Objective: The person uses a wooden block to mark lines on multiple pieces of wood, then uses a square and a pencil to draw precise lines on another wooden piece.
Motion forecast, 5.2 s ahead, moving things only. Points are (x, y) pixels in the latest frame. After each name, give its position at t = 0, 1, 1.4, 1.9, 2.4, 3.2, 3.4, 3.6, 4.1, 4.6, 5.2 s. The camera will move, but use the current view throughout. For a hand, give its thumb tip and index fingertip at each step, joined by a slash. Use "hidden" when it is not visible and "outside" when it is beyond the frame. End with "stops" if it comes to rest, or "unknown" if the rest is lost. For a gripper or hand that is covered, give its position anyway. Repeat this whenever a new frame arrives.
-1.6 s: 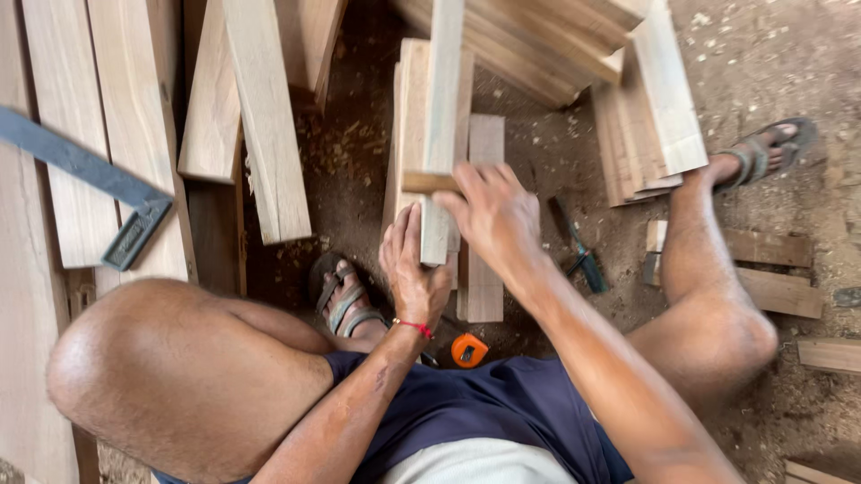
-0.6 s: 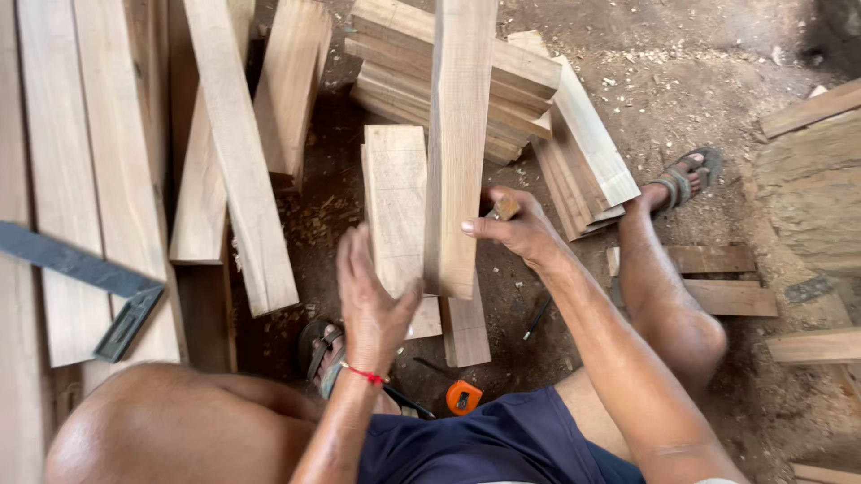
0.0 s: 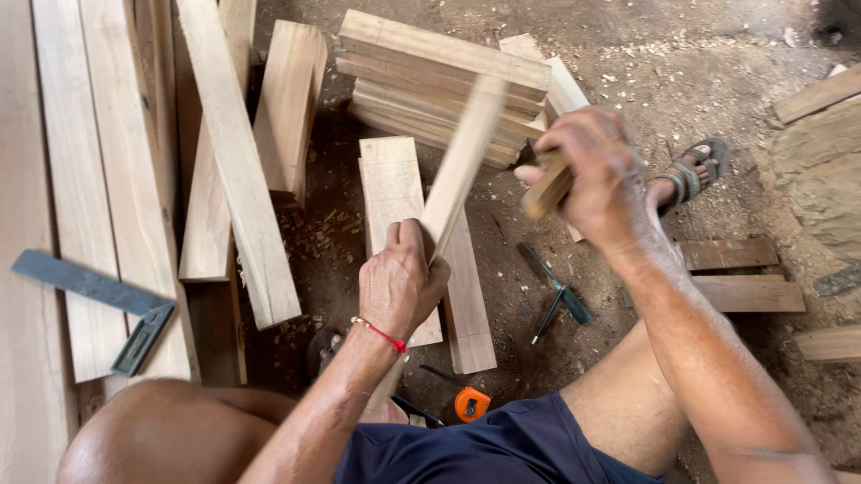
wooden marking gauge block: (549, 186) (400, 186) (390, 139) (386, 134) (480, 290) (391, 306) (391, 323) (386, 301) (389, 316) (411, 261) (500, 260)
pale wooden plank: (437, 222) (405, 282) (398, 275) (388, 278) (382, 231) (383, 218) (384, 215) (385, 218) (385, 213) (387, 206) (473, 228)
left hand: (428, 261)/(414, 245) (404, 246)/(382, 205) (399, 241)/(377, 200) (401, 244)/(371, 201) (398, 201)/(359, 159) (411, 331)/(371, 282) (413, 320)/(371, 284) (410, 326)/(375, 283) (412, 318)/(374, 282) (423, 319)/(377, 278) (468, 365)/(446, 308)
right hand: (517, 173)/(540, 147) (402, 192)/(418, 186) (395, 149)/(408, 141) (389, 139)/(401, 132) (481, 286)/(482, 284) (399, 316)/(408, 293) (402, 337)/(410, 307) (395, 305)/(405, 280) (397, 317)/(406, 296) (390, 278)/(416, 261) (470, 267)/(479, 270)

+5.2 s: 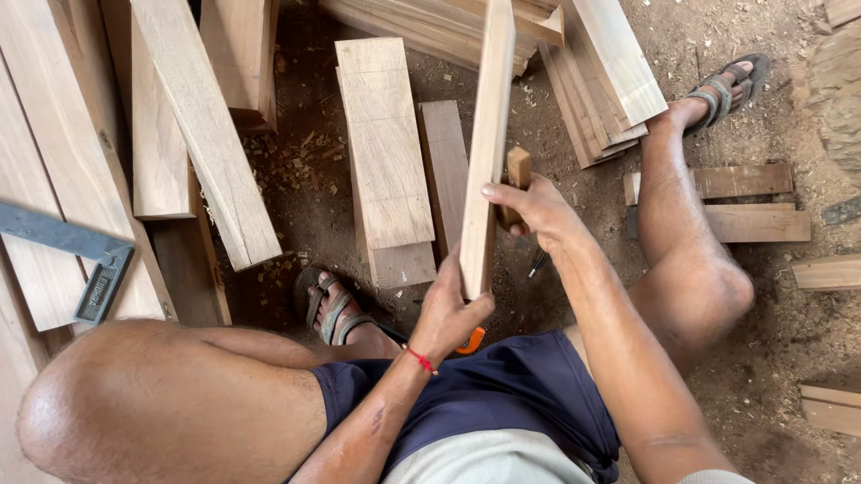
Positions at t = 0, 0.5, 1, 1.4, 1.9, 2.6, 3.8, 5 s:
wooden marking gauge block: (517, 181) (452, 224) (453, 224) (462, 217) (524, 64) (516, 37) (404, 76) (342, 37)
pale wooden plank: (487, 145) (451, 188) stops
pale wooden plank: outside outside outside outside outside outside (393, 211) (383, 215)
left hand: (485, 301)/(456, 239) (462, 275)/(460, 242) (464, 271)/(471, 250) (447, 232)/(462, 210) (405, 165)/(410, 143) (403, 151)/(406, 131) (404, 163)/(348, 113) (388, 173)/(341, 121)
right hand: (483, 193)/(491, 193) (446, 236)/(484, 218) (447, 240)/(482, 221) (452, 228)/(486, 217) (519, 76)/(518, 68) (505, 66)/(509, 43) (418, 100)/(417, 76) (347, 51)/(360, 30)

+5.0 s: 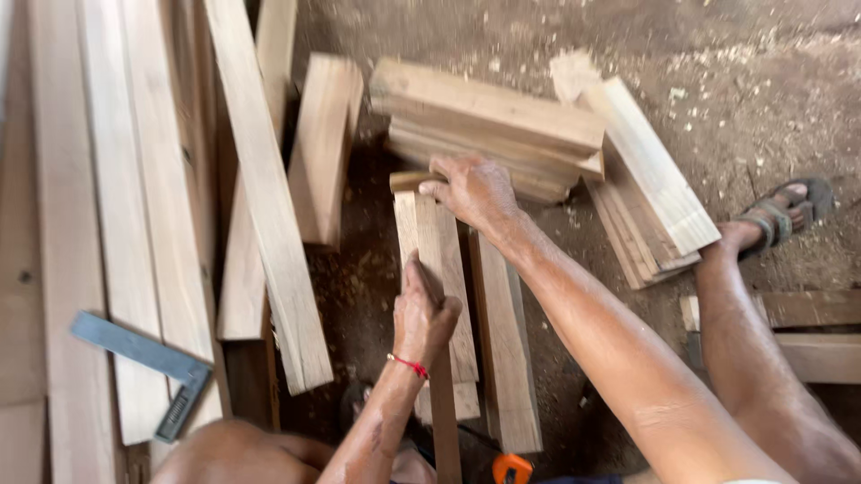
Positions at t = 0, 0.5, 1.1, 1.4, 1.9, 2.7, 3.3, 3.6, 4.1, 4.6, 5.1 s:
wooden marking gauge block: (417, 180) (527, 328) (431, 357) (437, 393) (435, 379) (455, 284) (520, 331) (542, 247) (457, 215) (449, 189) (446, 186)
pale wooden plank: (437, 336) (431, 247) (425, 256) (431, 262) (426, 254) (431, 251) (468, 321) (462, 358) (459, 342) (458, 341) (461, 352)
left hand: (446, 299)/(408, 248) (451, 209)/(406, 171) (464, 378)/(417, 335) (461, 373)/(416, 334) (462, 374)/(417, 332) (450, 371)/(412, 330) (492, 373)/(455, 316) (477, 359)/(435, 302) (473, 303)/(432, 252) (467, 301)/(433, 246) (465, 303)/(434, 251)
right hand: (420, 193)/(432, 173) (526, 320)/(527, 315) (445, 368)/(460, 344) (448, 406)/(460, 377) (446, 385)/(458, 359) (460, 257)/(416, 267) (516, 324)/(507, 307) (516, 270)/(529, 262) (467, 229)/(475, 214) (450, 207)/(466, 183) (446, 204)/(458, 183)

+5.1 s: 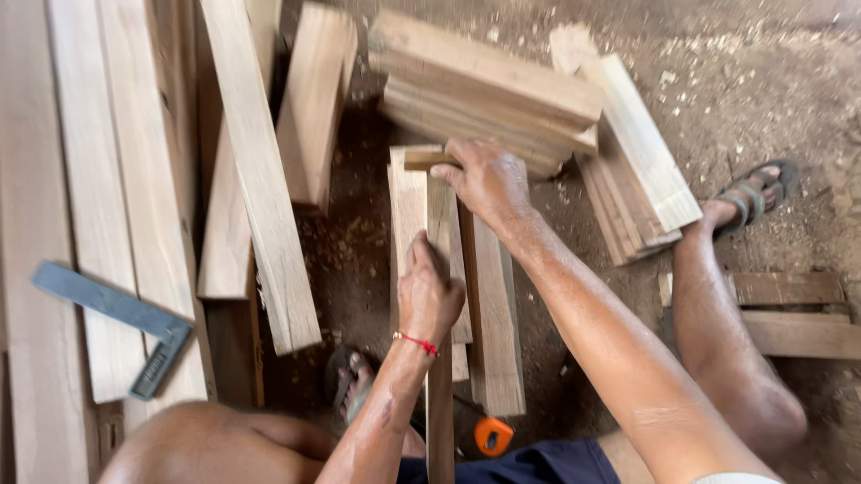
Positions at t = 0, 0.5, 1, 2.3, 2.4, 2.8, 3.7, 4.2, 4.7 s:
wooden marking gauge block: (430, 160) (519, 303) (453, 305) (416, 266) (421, 262) (466, 254) (547, 313) (515, 319) (561, 146)
pale wooden plank: (440, 329) (430, 226) (421, 219) (416, 214) (418, 210) (438, 217) (538, 283) (511, 263) (511, 263)
left hand: (445, 281)/(415, 228) (458, 194)/(409, 159) (443, 345)/(405, 299) (448, 330)/(405, 292) (449, 333)/(407, 291) (469, 360)/(432, 319) (495, 384)/(465, 344) (489, 360)/(458, 344) (515, 338)/(484, 292)
right hand: (430, 178)/(442, 158) (519, 299)/(522, 294) (458, 319)/(471, 300) (420, 284)/(439, 257) (420, 281)/(440, 253) (438, 270)/(451, 265) (525, 328)/(547, 319) (510, 334)/(517, 309) (562, 163)/(583, 143)

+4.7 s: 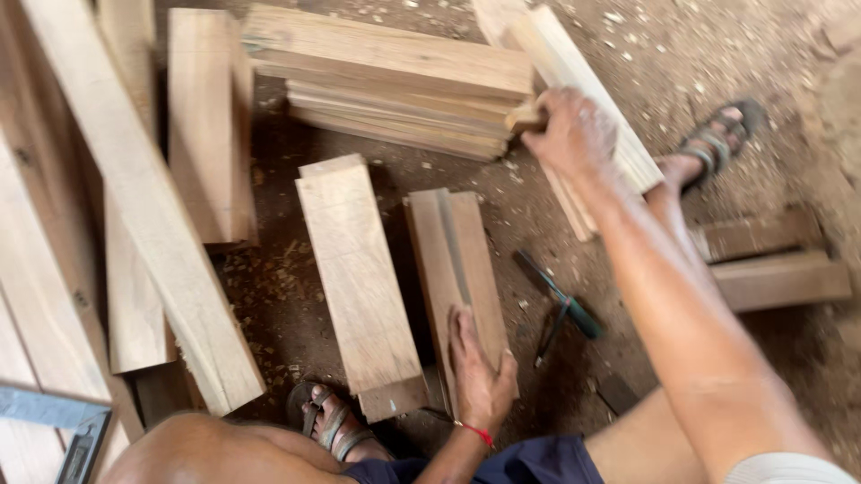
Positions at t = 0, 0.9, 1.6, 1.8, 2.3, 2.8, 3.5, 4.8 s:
wooden marking gauge block: (525, 118) (564, 332) (492, 395) (500, 363) (457, 343) (490, 316) (550, 276) (518, 301)
wooden plank with green-marked end: (390, 51) (487, 209) (407, 313) (402, 307) (386, 287) (382, 287) (365, 256) (353, 272)
left hand: (503, 351)/(461, 307) (503, 309)/(459, 272) (440, 364)/(368, 304) (430, 351)/(363, 295) (417, 324)/(350, 277) (413, 329)/(361, 269) (416, 328)/(352, 280) (392, 323)/(353, 271)
right hand: (528, 139)/(549, 110) (533, 343)/(539, 302) (484, 398)/(481, 386) (500, 349)/(490, 351) (458, 336)/(454, 337) (480, 329)/(494, 322) (535, 287)/(556, 283) (797, 332)/(800, 329)

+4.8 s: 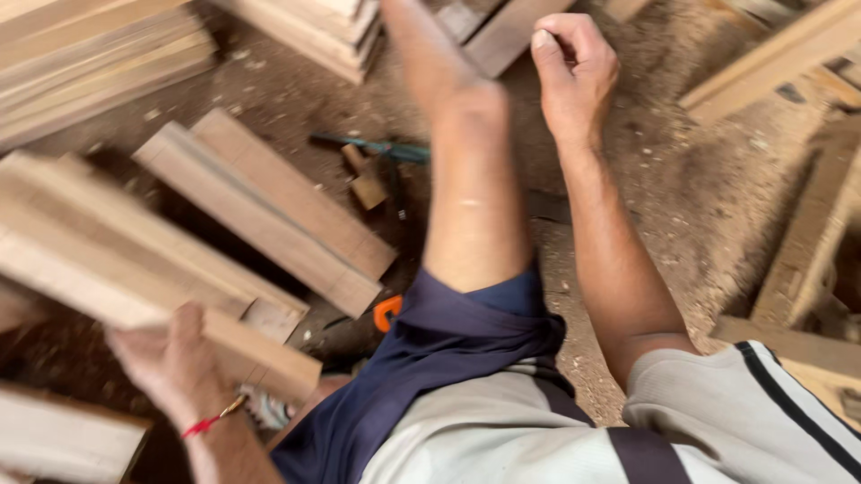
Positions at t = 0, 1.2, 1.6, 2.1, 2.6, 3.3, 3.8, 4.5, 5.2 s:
wooden plank with green-marked end: (128, 296) (135, 292) (135, 292) (135, 292) (135, 292) (135, 292) (135, 292) (210, 280) (168, 293)
metal try square: outside outside outside outside outside outside outside outside (99, 270)
black pencil: (397, 188) (397, 188) (397, 188) (397, 188) (397, 188) hidden hidden (290, 322) (219, 148)
left hand: (197, 311)/(121, 297) outside outside outside (27, 430)/(47, 416) outside outside (89, 304)/(65, 310) (176, 328)/(112, 298)
right hand: (541, 34)/(542, 30) (442, 176)/(438, 157) (393, 217)/(389, 195) (416, 215)/(409, 191) (352, 138)/(352, 115) (295, 119)/(297, 92) (225, 347)/(226, 296) (302, 327)/(334, 317) (244, 160)/(262, 160)

